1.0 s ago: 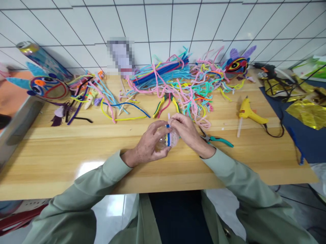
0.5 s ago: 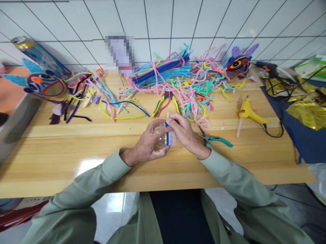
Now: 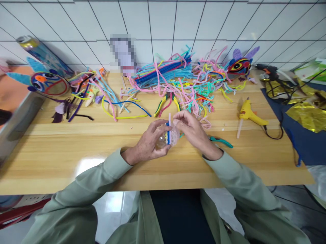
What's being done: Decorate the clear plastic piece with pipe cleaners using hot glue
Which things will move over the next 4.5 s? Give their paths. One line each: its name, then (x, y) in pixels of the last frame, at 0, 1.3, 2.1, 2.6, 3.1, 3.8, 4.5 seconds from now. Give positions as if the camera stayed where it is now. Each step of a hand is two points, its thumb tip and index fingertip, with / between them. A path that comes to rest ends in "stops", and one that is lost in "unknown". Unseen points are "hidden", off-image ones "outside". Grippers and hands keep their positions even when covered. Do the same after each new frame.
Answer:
clear plastic ball with pink and blue pipe cleaners: (168, 137) (167, 137) (166, 138) (162, 133) (164, 136) stops
left hand: (168, 146)/(173, 129) (166, 140)/(168, 127) (169, 148)/(170, 129) (165, 140)/(164, 124) (167, 144)/(168, 128) stops
right hand: (174, 121)/(173, 121) (169, 144)/(169, 132) (171, 148)/(170, 137) (257, 124)/(248, 131) (252, 121)/(250, 113) (271, 115)/(274, 110) (229, 134)/(233, 128)

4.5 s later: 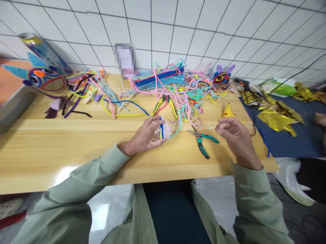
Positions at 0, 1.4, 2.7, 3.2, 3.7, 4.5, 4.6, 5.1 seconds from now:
yellow hot glue gun: (228, 113) (245, 109) (189, 127) (187, 128) (186, 126) (188, 124) (187, 123) (184, 124)
right hand: (216, 128)/(219, 124) (243, 118)/(247, 109) (186, 136)/(183, 138) (184, 135)/(180, 139) (182, 134)/(179, 140) (183, 133)/(182, 138) (184, 131)/(182, 137) (183, 130)/(184, 142)

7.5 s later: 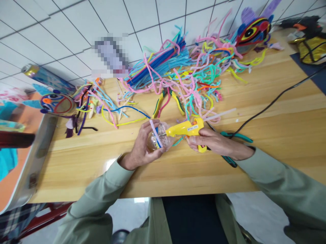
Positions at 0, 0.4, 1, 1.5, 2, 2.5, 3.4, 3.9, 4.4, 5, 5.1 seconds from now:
yellow hot glue gun: (187, 128) (188, 129) (188, 128) (253, 91) (257, 101) (255, 106) stops
right hand: (188, 137)/(195, 148) (188, 139)/(196, 148) (188, 139)/(195, 149) (240, 108)/(231, 107) (266, 109)/(264, 98) (160, 134)/(163, 131) (160, 127)/(163, 127) (157, 128)/(162, 124) (159, 125)/(163, 128) (164, 128)/(160, 125) (165, 130)/(161, 126)

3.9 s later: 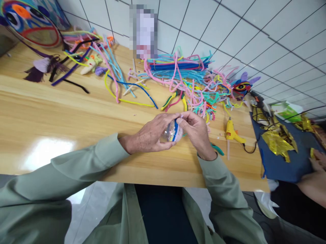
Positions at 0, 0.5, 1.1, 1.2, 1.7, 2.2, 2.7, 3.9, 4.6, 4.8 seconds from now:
teal-handled needle-nose pliers: (216, 148) (216, 148) (216, 148) (216, 148) (216, 148) (216, 148) (216, 148) (216, 148) (216, 148) (210, 146)
left hand: (174, 141)/(183, 116) (173, 142)/(182, 116) (172, 142)/(182, 117) (172, 141)/(182, 119) (171, 142)/(182, 122) (173, 141)/(182, 124) (172, 140)/(180, 125) (172, 139)/(179, 124) stops
right hand: (175, 119)/(176, 118) (178, 118)/(176, 122) (181, 122)/(177, 118) (180, 123)/(176, 119) (176, 128)/(175, 121) (174, 135)/(174, 120) (174, 134)/(173, 120) (176, 143)/(171, 137) (193, 152)/(206, 135) (198, 154)/(209, 142)

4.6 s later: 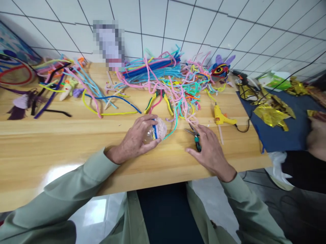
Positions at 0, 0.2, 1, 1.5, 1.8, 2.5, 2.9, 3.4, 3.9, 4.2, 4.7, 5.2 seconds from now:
teal-handled needle-nose pliers: (196, 135) (197, 136) (175, 140) (175, 134) (175, 132) (175, 129) (176, 129) (175, 134) stops
right hand: (184, 145)/(191, 126) (192, 146)/(200, 132) (180, 142)/(173, 134) (180, 137)/(172, 130) (180, 135)/(172, 127) (179, 133)/(172, 124) (178, 134)/(171, 124) (178, 138)/(171, 129) stops

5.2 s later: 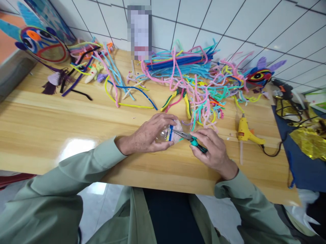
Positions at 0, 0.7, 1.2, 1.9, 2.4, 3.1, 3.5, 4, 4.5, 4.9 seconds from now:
clear plastic ball with pink and blue pipe cleaners: (170, 132) (170, 132) (170, 132) (170, 133) (167, 129) (165, 124) (165, 125) (167, 126) (168, 128) (172, 135)
teal-handled needle-nose pliers: (193, 140) (224, 140) (219, 146) stops
left hand: (172, 143)/(179, 126) (171, 143)/(177, 125) (171, 142)/(177, 126) (171, 142)/(177, 127) (170, 138)/(172, 119) (159, 112)/(162, 110) (160, 111)/(167, 112) (162, 115)/(163, 112) (169, 133)/(166, 114) (172, 147)/(176, 128)
right hand: (193, 144)/(188, 133) (221, 144)/(222, 137) (218, 145)/(217, 138) (205, 142)/(208, 136) (167, 146)/(175, 116) (175, 134)/(174, 117) (172, 133)/(175, 119) (170, 138)/(175, 121) (168, 141)/(174, 118) (173, 137)/(174, 122)

